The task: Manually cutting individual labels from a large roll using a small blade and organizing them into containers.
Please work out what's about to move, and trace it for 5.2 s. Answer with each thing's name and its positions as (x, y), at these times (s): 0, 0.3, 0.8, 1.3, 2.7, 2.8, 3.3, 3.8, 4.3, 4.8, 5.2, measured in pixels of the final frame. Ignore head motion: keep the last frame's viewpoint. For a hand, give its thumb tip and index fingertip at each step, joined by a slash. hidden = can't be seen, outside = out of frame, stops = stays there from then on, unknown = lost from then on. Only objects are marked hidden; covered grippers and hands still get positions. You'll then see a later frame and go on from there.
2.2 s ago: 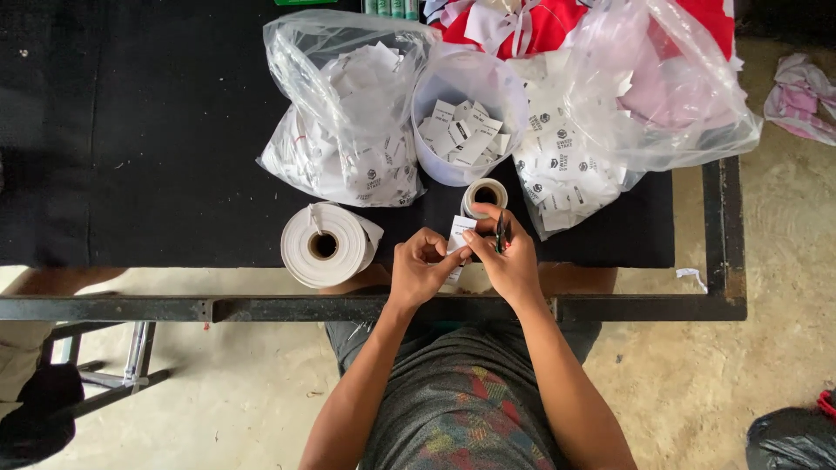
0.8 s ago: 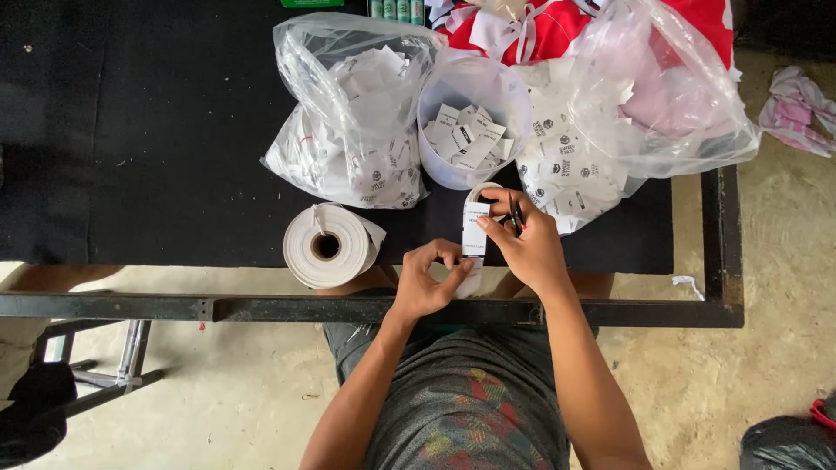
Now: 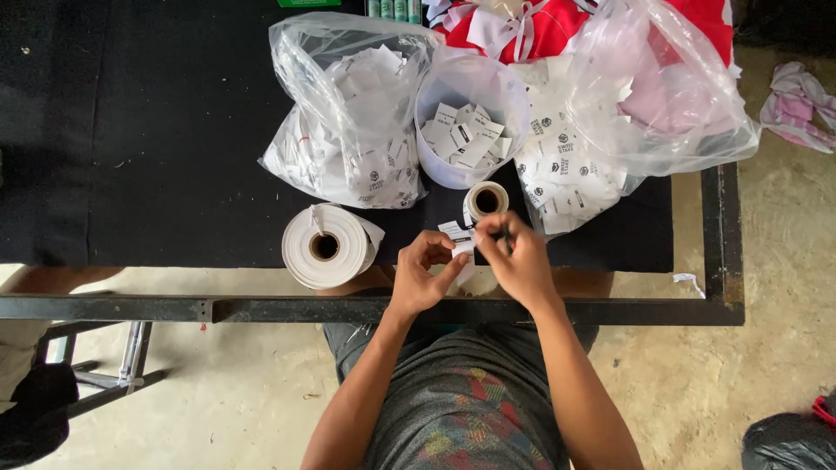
small black thread snips: (504, 235) (501, 255) (502, 257) (506, 259) (506, 260) (506, 259) (505, 260) (504, 261) (503, 262) (503, 262) (511, 264)
left hand: (465, 257)/(455, 246) (469, 255)/(458, 243) (465, 246)/(466, 241) (468, 248)/(474, 241) (468, 249)/(473, 244) (468, 249)/(473, 244) (466, 248)/(472, 244) (468, 248)/(472, 245) (466, 247)/(470, 244) (464, 246)/(467, 244) (453, 244)/(453, 247)
right hand: (473, 237)/(478, 231) (473, 249)/(470, 241) (473, 251)/(471, 241) (475, 248)/(475, 244) (477, 248)/(478, 245) (477, 248)/(476, 245) (476, 248)/(477, 246) (478, 247)/(475, 245) (476, 250)/(474, 247) (478, 248)/(475, 247) (491, 251)/(489, 250)

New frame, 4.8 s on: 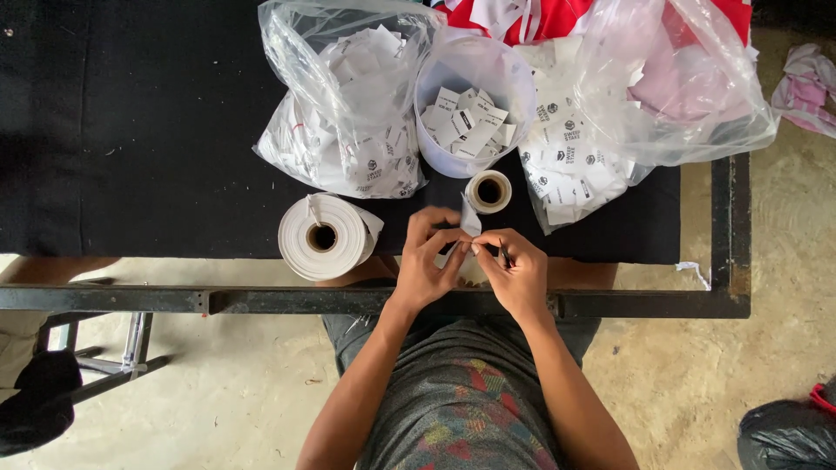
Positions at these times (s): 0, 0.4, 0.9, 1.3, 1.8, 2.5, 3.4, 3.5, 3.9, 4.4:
small black thread snips: (504, 256) (513, 258) (515, 259) (501, 263) (527, 256) (507, 251) (492, 256) (492, 256) (495, 258) (498, 259)
left hand: (465, 239)/(467, 237) (453, 237)/(453, 240) (473, 248)/(473, 235) (461, 247)/(464, 247) (477, 252)/(473, 228) (465, 250)/(464, 245) (459, 248)/(460, 248) stops
right hand: (479, 241)/(475, 240) (493, 244)/(490, 243) (486, 246)/(485, 242) (478, 250)/(471, 253) (494, 249)/(490, 248) (470, 250)/(472, 248) stops

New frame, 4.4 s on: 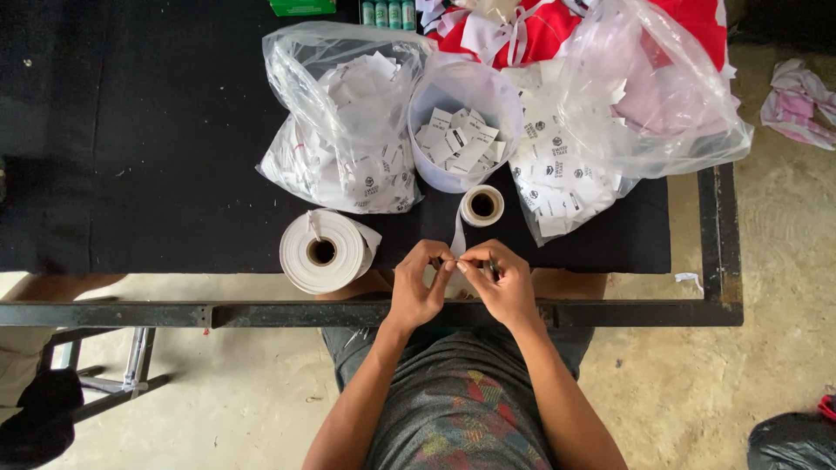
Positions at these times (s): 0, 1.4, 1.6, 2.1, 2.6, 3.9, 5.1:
left hand: (451, 257)/(453, 259) (456, 261)/(445, 237) (456, 263)/(447, 243) (452, 262)/(449, 253) (454, 262)/(452, 251) (453, 264)/(455, 266) (455, 264)/(453, 266)
right hand: (459, 261)/(460, 259) (468, 254)/(463, 256) (457, 257)/(456, 260) (474, 247)/(468, 251) (459, 258)/(459, 255) (465, 264)/(462, 266) (462, 273)/(465, 268)

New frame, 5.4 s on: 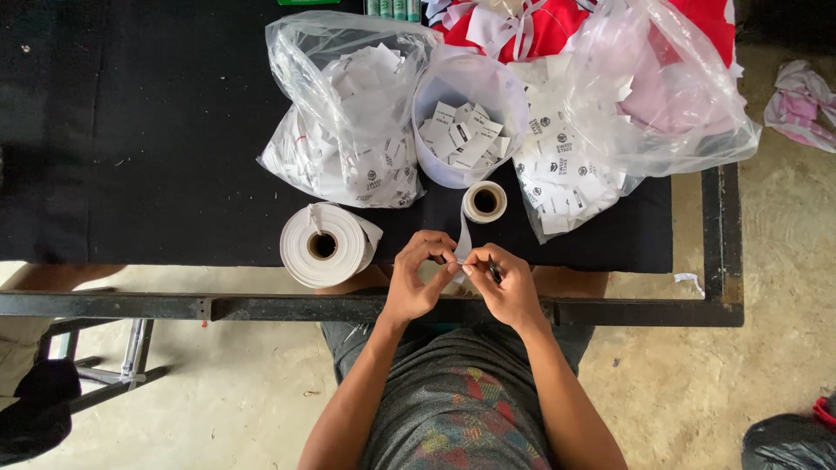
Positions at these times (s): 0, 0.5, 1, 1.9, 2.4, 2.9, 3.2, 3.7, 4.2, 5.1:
white printed label strip: (462, 257) (462, 258) (462, 254) (458, 240) (449, 245) (450, 248) (452, 253) stops
small black thread snips: (494, 272) (502, 264) (496, 267) (498, 253) (501, 253) (476, 252) (475, 258) stops
left hand: (456, 261)/(455, 262) (458, 254)/(458, 253) (453, 254)/(452, 249) (456, 270)/(441, 252) (454, 256)/(451, 242) (456, 256)/(455, 243) (459, 264)/(456, 250) stops
right hand: (465, 264)/(466, 267) (478, 261)/(472, 253) (472, 261)/(467, 258) (477, 240)/(463, 229) (482, 239)/(472, 225) (476, 256)/(467, 246) (479, 262)/(463, 252) stops

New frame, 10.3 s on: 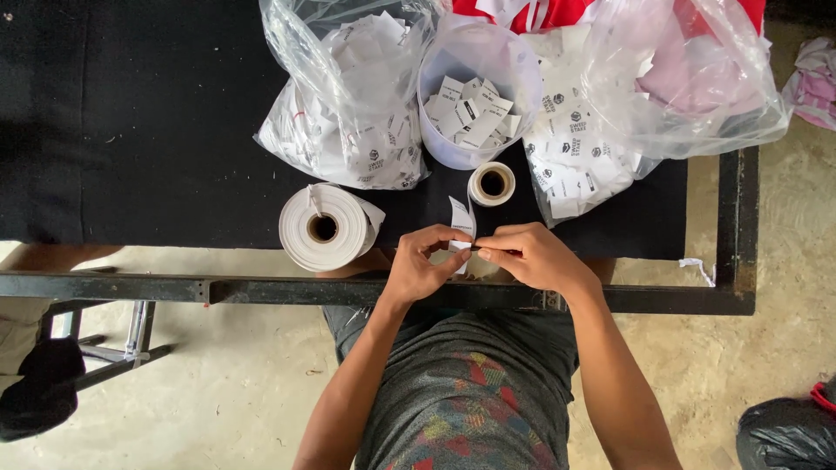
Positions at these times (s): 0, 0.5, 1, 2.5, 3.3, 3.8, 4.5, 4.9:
left hand: (470, 252)/(472, 238) (472, 253)/(473, 239) (450, 250)/(467, 238) (460, 240)/(456, 225) (464, 248)/(464, 228) stops
right hand: (484, 249)/(467, 244) (483, 250)/(466, 244) (485, 247)/(472, 241) (459, 259)/(459, 251) (477, 253)/(465, 244) stops

